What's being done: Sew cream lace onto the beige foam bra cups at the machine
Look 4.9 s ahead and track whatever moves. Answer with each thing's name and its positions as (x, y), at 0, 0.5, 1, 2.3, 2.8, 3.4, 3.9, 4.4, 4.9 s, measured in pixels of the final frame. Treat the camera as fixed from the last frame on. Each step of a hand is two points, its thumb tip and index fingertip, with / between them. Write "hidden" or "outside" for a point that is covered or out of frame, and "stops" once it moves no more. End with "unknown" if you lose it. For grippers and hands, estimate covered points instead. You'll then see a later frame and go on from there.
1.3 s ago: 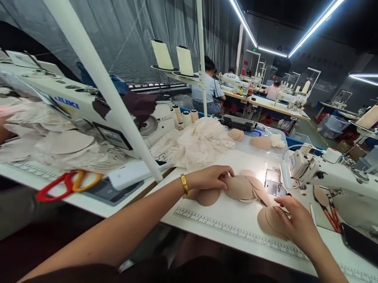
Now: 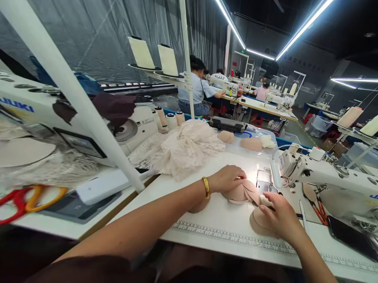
beige foam bra cup: (248, 187) (252, 176) (216, 185) (168, 184) (181, 204) (199, 200) hidden hidden hidden
beige foam bra cup: (253, 197) (259, 190) (238, 212) (192, 206) (215, 213) (269, 218) hidden hidden hidden
beige foam bra cup: hidden hidden hidden hidden hidden (232, 189) (240, 188) (229, 191) (226, 186)
beige foam bra cup: hidden hidden hidden hidden hidden (250, 194) (249, 191) (240, 203) (236, 216)
left hand: (243, 182)/(246, 182) (246, 171)/(252, 172) (201, 184)/(214, 180) (153, 188)/(150, 191) (198, 230)/(198, 217) (189, 208)/(209, 186) (235, 193)/(246, 176) (219, 200)/(224, 202) (213, 196)/(224, 188)
right hand: (264, 206)/(262, 198) (263, 197)/(261, 191) (250, 223)/(251, 224) (190, 219)/(198, 213) (221, 217)/(223, 207) (269, 204)/(267, 197) (261, 196)/(252, 193) (247, 203)/(238, 200) (244, 228)/(234, 217)

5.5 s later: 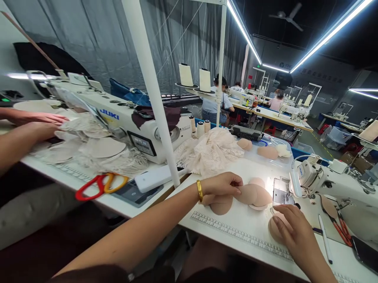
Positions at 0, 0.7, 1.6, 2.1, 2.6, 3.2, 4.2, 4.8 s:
beige foam bra cup: (248, 193) (257, 194) (243, 190) (236, 204) (226, 185) (224, 202) hidden hidden
beige foam bra cup: hidden (266, 198) (278, 216) (226, 230) (221, 228) (288, 224) hidden hidden
beige foam bra cup: hidden hidden hidden hidden (254, 195) (254, 195) (239, 185) (228, 190)
beige foam bra cup: hidden hidden hidden hidden hidden hidden (267, 204) (289, 220)
left hand: (241, 195)/(240, 193) (243, 197)/(253, 185) (237, 189)/(236, 189) (226, 195)/(225, 195) (216, 186)/(215, 184) (236, 198)/(243, 188) (221, 178)/(220, 185) (248, 209)/(257, 210)
right hand: (278, 217)/(274, 209) (273, 201)/(267, 192) (291, 220)/(286, 222) (260, 222)/(258, 200) (220, 250)/(220, 233) (295, 215)/(293, 212) (282, 217)/(283, 222) (305, 242)/(301, 229)

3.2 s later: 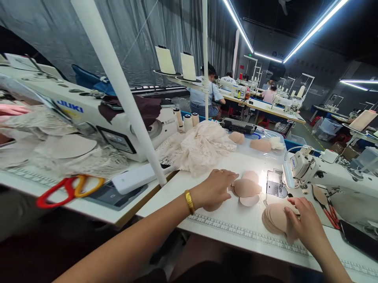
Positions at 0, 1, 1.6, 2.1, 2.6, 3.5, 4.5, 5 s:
white marking pen: (317, 221) (317, 221) (317, 221) (317, 221) (317, 221) (317, 221) (283, 267) (287, 273)
stack of beige foam bra cups: (279, 219) (279, 219) (279, 219) (279, 219) (279, 216) (245, 249) outside outside
beige foam bra cup: (246, 188) (230, 180) (217, 187) (217, 187) hidden hidden hidden hidden
beige foam bra cup: hidden (259, 197) (282, 211) hidden hidden hidden hidden hidden
beige foam bra cup: (249, 200) (249, 200) (253, 202) (273, 200) (281, 211) hidden hidden hidden
beige foam bra cup: (250, 177) (250, 177) (250, 177) hidden hidden (224, 192) stops
left hand: (228, 194)/(235, 183) (211, 174)/(210, 181) (241, 203)/(249, 204) (266, 192)/(264, 191) unknown
right hand: (287, 206)/(285, 203) (275, 209)/(275, 214) (297, 230)/(293, 218) (277, 207)/(277, 189) (290, 209)/(284, 202) (258, 268)/(256, 239) (294, 271)/(283, 262) (292, 278)/(286, 264)

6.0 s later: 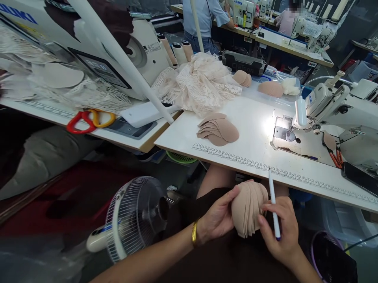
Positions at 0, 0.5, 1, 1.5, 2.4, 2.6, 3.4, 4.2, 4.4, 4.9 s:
white marking pen: (274, 204) (268, 220) (281, 187) (276, 186) (281, 177) (280, 177) (282, 179) (277, 180) (275, 179) (273, 180)
stack of beige foam bra cups: (249, 208) (246, 205) (249, 213) (249, 206) (236, 202) (237, 201) (238, 201) stops
left hand: (239, 185)/(253, 182) (234, 184)/(245, 180) (240, 194)/(257, 192) (238, 191)/(250, 180) (218, 209)/(237, 178) (221, 207)/(238, 178) (222, 206)/(236, 178) (225, 207)/(239, 179) stops
right hand: (263, 216)/(265, 209) (262, 224)/(262, 221) (277, 207)/(275, 193) (264, 206)/(272, 194) (286, 180)/(277, 187) (288, 181)/(278, 189) (288, 185)/(277, 190) (286, 187)/(276, 191) (284, 187)/(274, 191) (283, 189)/(273, 192)

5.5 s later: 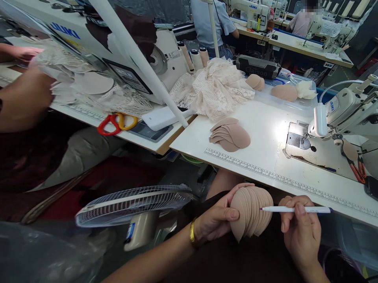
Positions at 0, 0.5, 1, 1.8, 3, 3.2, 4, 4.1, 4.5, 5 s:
white marking pen: (295, 210) (293, 209) (292, 247) (294, 213) (291, 216) (289, 216) (278, 209) (280, 206) (293, 206) (317, 199)
stack of beige foam bra cups: (251, 211) (250, 211) (250, 211) (251, 212) (252, 212) (252, 212) (258, 212) (262, 208) (266, 194) (254, 206)
left hand: (238, 218)/(251, 188) (238, 218)/(251, 187) (238, 220)/(250, 188) (241, 219)/(253, 189) (244, 219)/(256, 189) (244, 219)/(256, 189) (259, 237)/(271, 181) (258, 227)/(279, 185) (245, 190)/(268, 180) (241, 215)/(262, 187)
right hand: (299, 205)/(288, 208) (296, 205)/(285, 208) (285, 244)/(276, 236) (297, 209)/(285, 212) (294, 213)/(281, 216) (291, 213)/(279, 215) (261, 222)/(265, 192) (257, 222)/(263, 192) (268, 212)/(287, 191) (312, 197)/(303, 193)

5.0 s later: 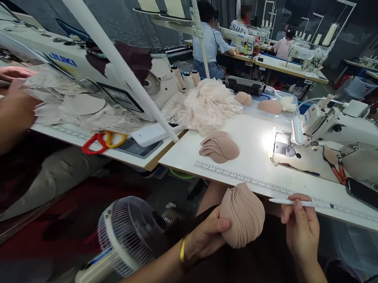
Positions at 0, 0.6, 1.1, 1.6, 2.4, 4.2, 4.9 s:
white marking pen: (301, 203) (288, 199) (288, 201) (287, 205) (284, 209) (278, 215) (278, 215)
left hand: (228, 225)/(251, 196) (233, 236)/(255, 203) (231, 238)/(252, 206) unknown
right hand: (297, 201)/(289, 198) (288, 194)/(282, 203) (287, 198)/(279, 204) (285, 203)/(277, 209) (280, 209)/(272, 214) (274, 216)/(264, 219) (273, 218)/(263, 221)

